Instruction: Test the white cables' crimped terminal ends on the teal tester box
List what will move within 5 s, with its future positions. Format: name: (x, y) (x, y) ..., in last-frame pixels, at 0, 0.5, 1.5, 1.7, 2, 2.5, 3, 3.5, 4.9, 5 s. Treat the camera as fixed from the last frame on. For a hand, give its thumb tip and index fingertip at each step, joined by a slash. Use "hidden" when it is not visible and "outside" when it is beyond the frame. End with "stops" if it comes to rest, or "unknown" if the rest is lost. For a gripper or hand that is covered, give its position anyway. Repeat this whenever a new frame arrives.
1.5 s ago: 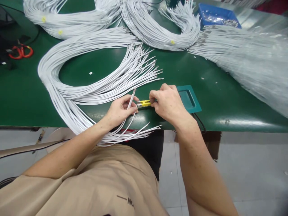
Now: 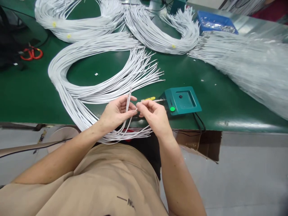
small bunch of white cables: (127, 115) (125, 123) (120, 125) (123, 125) (123, 124) (131, 115) (132, 112) (130, 113) (115, 129) (117, 130)
left hand: (139, 112)/(136, 101) (137, 120)/(139, 107) (131, 116)/(131, 105) (135, 118)/(134, 107) (134, 117)/(135, 110) (141, 108)/(139, 102) (143, 107)/(140, 101) (140, 107)/(137, 101) (135, 118)/(129, 125) (134, 114)/(137, 119)
right hand: (137, 104)/(137, 108) (140, 113)/(137, 115) (136, 126)/(130, 125) (145, 112)/(138, 111) (139, 115)/(135, 117) (156, 101)/(153, 99) (156, 100)/(151, 100) (150, 102)/(145, 99) (126, 153)/(128, 148) (127, 153)/(129, 148)

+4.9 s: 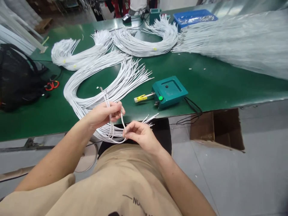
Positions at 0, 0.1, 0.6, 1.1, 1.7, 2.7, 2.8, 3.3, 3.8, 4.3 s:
small bunch of white cables: (112, 118) (114, 118) (121, 118) (126, 117) (122, 119) (121, 120) (120, 120) (121, 120) (123, 119) (127, 112)
left hand: (124, 105)/(123, 114) (124, 104)/(129, 110) (126, 105)/(129, 107) (135, 115)/(132, 112) (132, 112)/(123, 112) (130, 113)/(122, 113) (130, 113)/(124, 111) (129, 113)/(133, 105) (130, 110)/(132, 104) (135, 103)/(133, 97)
right hand: (124, 134)/(126, 133) (124, 134)/(127, 133) (132, 133)/(131, 134) (132, 106)/(133, 108) (133, 104)/(132, 104) (131, 107)/(129, 103) (130, 108)/(130, 107) (132, 107)/(131, 109) (133, 107)/(132, 112) (146, 96)/(145, 98)

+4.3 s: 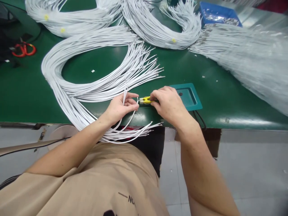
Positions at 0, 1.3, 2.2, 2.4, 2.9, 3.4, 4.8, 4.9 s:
small bunch of white cables: (127, 114) (118, 116) (118, 124) (117, 126) (116, 126) (117, 125) (117, 123) (117, 123)
left hand: (140, 106)/(138, 97) (127, 102)/(131, 101) (132, 116)/(127, 106) (132, 115)/(121, 109) (130, 117)/(126, 107) (129, 115)/(131, 94) (129, 114)/(134, 97) (129, 114)/(134, 97)
right hand: (154, 99)/(151, 101) (123, 125)/(123, 129) (132, 106)/(130, 108) (133, 107)/(129, 107) (132, 110)/(132, 108) (134, 106)/(131, 101) (134, 111)/(133, 114) (134, 111)/(133, 114)

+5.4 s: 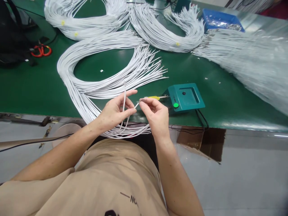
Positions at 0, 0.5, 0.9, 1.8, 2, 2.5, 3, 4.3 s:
small bunch of white cables: (126, 116) (127, 116) (126, 116) (126, 117) (127, 117) (128, 116) (136, 111) (125, 111)
left hand: (137, 110)/(137, 92) (137, 111)/(142, 99) (137, 111)/(139, 100) (136, 110)/(138, 99) (138, 111)/(141, 100) (138, 110)/(139, 100) (147, 103)/(144, 94) (137, 99)/(135, 102)
right hand: (141, 102)/(140, 100) (141, 103)/(140, 105) (144, 102)/(141, 102) (146, 97)/(140, 97) (148, 92)/(134, 101) (143, 104)/(139, 107) (160, 98)/(157, 100) (127, 128)/(125, 131)

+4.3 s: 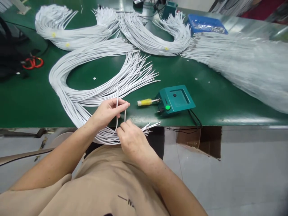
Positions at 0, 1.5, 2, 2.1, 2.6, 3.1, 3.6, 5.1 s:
small bunch of white cables: (118, 116) (123, 119) (123, 120) (123, 121) (122, 122) (122, 121) (129, 116) (128, 116)
left hand: (128, 104)/(128, 106) (134, 113)/(132, 99) (133, 115)/(132, 99) (133, 116)/(133, 100) (131, 117)/(133, 102) (131, 117)/(134, 107) (139, 108)/(137, 100) (136, 111)/(134, 102)
right hand: (122, 133)/(120, 136) (138, 107)/(136, 109) (136, 107)/(132, 105) (135, 108)/(132, 106) (133, 111)/(131, 111) (133, 112)/(131, 112) (150, 99)/(147, 98) (136, 109)/(135, 111)

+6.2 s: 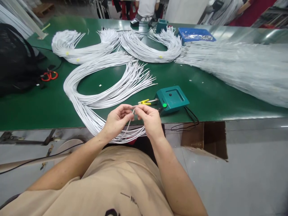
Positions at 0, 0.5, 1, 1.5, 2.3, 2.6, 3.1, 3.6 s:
small bunch of white cables: (130, 121) (129, 124) (127, 124) (126, 124) (125, 123) (133, 118) stops
left hand: (136, 114)/(134, 109) (135, 119)/(136, 120) (133, 117)/(133, 119) (132, 116)/(132, 117) (131, 112)/(135, 105) (137, 110)/(138, 103) stops
right hand: (136, 108)/(133, 109) (133, 102)/(131, 110) (134, 104)/(132, 111) (132, 104)/(131, 111) (135, 111)/(133, 114) (147, 102)/(145, 99) (152, 100)/(150, 103) (147, 98)/(145, 97)

